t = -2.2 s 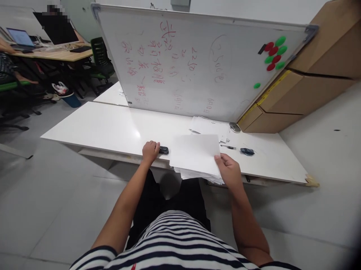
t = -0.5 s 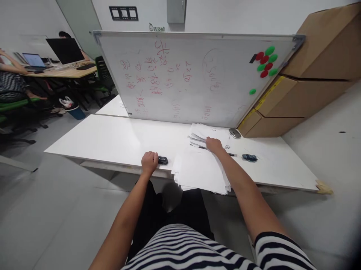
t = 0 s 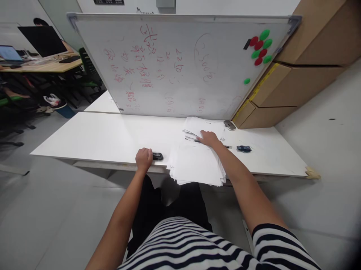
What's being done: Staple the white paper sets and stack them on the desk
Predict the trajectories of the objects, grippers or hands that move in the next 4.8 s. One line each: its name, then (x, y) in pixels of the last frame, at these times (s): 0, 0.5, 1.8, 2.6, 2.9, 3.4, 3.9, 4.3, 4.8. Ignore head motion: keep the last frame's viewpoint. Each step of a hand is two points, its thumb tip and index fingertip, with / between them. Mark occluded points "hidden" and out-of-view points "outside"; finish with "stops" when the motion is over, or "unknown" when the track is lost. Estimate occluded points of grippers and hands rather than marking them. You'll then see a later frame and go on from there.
blank white paper set: (199, 130) (199, 129) (200, 130) (200, 131) (199, 129) (201, 128) (215, 139) (197, 149) (207, 151)
left hand: (150, 150)/(150, 156) (150, 150)/(150, 155) (150, 150)/(150, 155) (150, 150)/(150, 155) (150, 150)/(150, 155) (158, 146)/(158, 143) (209, 151)/(212, 150) (199, 154)/(196, 153) (206, 153)/(202, 157)
right hand: (199, 137)/(202, 134) (202, 136)/(203, 131) (203, 133)/(205, 134) (203, 135)/(205, 135) (205, 134)/(205, 133) (207, 131)/(207, 130) (211, 161)/(209, 151) (198, 168)/(204, 153) (201, 173)/(205, 158)

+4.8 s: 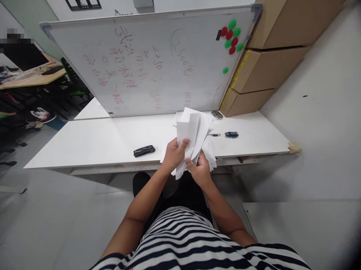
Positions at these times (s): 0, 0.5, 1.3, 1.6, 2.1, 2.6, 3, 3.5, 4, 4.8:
blank white paper set: (189, 138) (199, 106) (182, 155) (179, 152) (188, 150) (187, 152) (180, 151) (176, 159) (165, 164) (165, 160)
white paper set with printed form: hidden (236, 132) (203, 122) stops
left hand: (188, 139)/(187, 145) (189, 102)/(187, 107) (162, 149)/(171, 149) (163, 152)/(165, 150) (175, 150)/(176, 147) (171, 151)/(172, 151) (146, 145)/(146, 149) (139, 143)/(145, 150) (145, 144)/(146, 151) (132, 134)/(141, 133)
right hand: (186, 158)/(190, 145) (233, 153)/(232, 143) (197, 165)/(183, 159) (194, 169)/(193, 152) (199, 148)/(199, 146) (199, 157)/(200, 158) (189, 153)/(188, 154) (183, 156)/(183, 154) (172, 161)/(172, 158) (172, 158)/(170, 154)

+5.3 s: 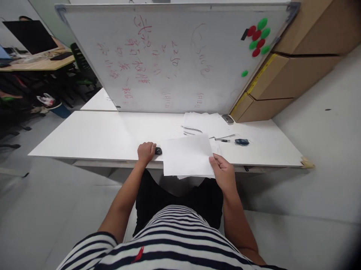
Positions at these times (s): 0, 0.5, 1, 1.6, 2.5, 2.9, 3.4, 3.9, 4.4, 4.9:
blank white paper set: (188, 156) (196, 162) (194, 157) (195, 157) hidden hidden hidden hidden hidden hidden
white paper set with printed form: (215, 127) (215, 127) (215, 127) (207, 124) (203, 153) (193, 162) (197, 155) (189, 153) (200, 156) (179, 163)
left hand: (154, 144)/(154, 147) (153, 143)/(152, 149) (153, 143)/(152, 150) (153, 144)/(152, 150) (184, 146)/(180, 140) (188, 155)/(188, 149) (191, 151)/(191, 144) (183, 153)/(184, 151) (165, 153)/(159, 142) (156, 153)/(152, 149)
right hand: (210, 158)/(207, 155) (220, 165)/(217, 164) (209, 148)/(214, 139) (210, 134)/(211, 130) (207, 165)/(207, 159) (197, 178)/(200, 166) (204, 158)/(202, 151) (206, 168)/(221, 157) (209, 171)/(208, 166) (193, 169)/(191, 164)

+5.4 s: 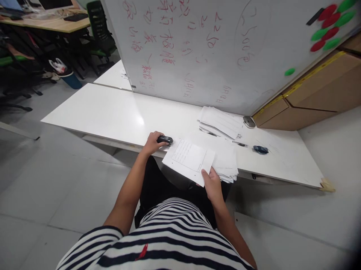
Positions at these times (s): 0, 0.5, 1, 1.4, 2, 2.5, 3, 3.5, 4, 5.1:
white paper set with printed form: (190, 160) (191, 160) (190, 159) (189, 161) (177, 164) (179, 165) (212, 161) (208, 163) (213, 154) (206, 152)
left hand: (167, 143)/(165, 138) (167, 144)/(165, 138) (166, 143)/(165, 138) (167, 144)/(165, 138) (173, 131)/(171, 131) (172, 130)/(172, 130) (162, 134)/(161, 139) stops
right hand: (202, 170)/(202, 162) (206, 169)/(203, 163) (203, 169)/(201, 162) (202, 169)/(198, 165) (188, 172)/(186, 170) (186, 173)/(184, 175) (227, 171)/(223, 165) (230, 168)/(224, 166) (239, 166)/(233, 162) (220, 129)/(220, 123)

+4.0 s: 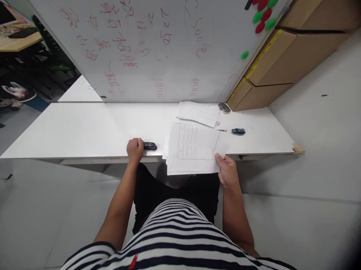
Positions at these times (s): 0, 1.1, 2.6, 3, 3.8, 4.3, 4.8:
right hand: (216, 154)/(212, 151) (198, 122)/(198, 117) (200, 120)/(200, 118) (199, 120)/(200, 118) (198, 122)/(199, 120) (197, 120)/(199, 118) (195, 121)/(199, 118)

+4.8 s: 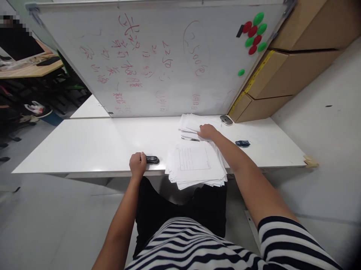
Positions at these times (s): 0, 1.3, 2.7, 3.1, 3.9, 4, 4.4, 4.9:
white paper set with printed box and marks: (198, 125) (200, 137) (179, 163) (181, 175) (167, 179) (167, 180) (168, 181) (187, 172)
left hand: (142, 154)/(144, 159) (137, 155)/(134, 146) (172, 169)/(170, 160) (149, 162)/(146, 156) (147, 164)/(147, 159) (146, 153)/(147, 152) (155, 150)/(154, 148) (144, 160)/(149, 160)
right hand: (197, 133)/(201, 130) (214, 149)/(206, 141) (195, 183)/(193, 184) (201, 181)/(198, 174) (184, 183)/(181, 178) (183, 184)/(181, 179) (184, 184)/(181, 178) (209, 177)/(206, 171)

